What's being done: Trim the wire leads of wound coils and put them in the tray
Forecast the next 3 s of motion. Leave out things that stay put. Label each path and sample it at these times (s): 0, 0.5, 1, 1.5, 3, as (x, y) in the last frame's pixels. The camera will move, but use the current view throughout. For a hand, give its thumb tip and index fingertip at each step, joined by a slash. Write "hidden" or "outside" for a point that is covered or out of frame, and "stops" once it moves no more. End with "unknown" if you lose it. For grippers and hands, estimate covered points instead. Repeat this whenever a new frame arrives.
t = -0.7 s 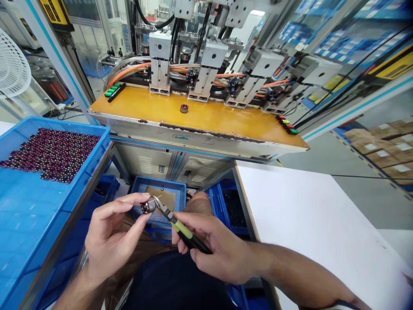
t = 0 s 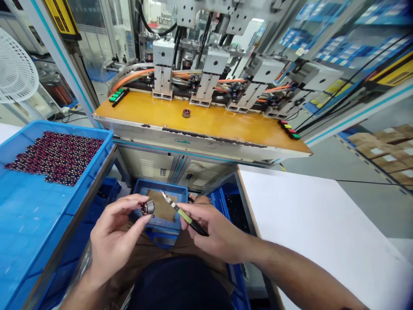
green and black cutting pliers: (183, 214) (220, 117) (214, 122) (209, 117) (227, 120)
small wound coil: (148, 208) (88, 228) (28, 193) hidden hidden
small wound coil: (187, 113) (187, 113) (187, 113) (187, 113) (156, 208)
left hand: (147, 219)/(138, 205) (79, 225)/(85, 218) (33, 184)/(33, 187) (84, 144)/(72, 134) (160, 217)/(138, 185)
right hand: (193, 237)/(176, 228) (215, 122)/(219, 110) (213, 126)/(215, 119) (211, 121)/(212, 114) (183, 260)/(178, 240)

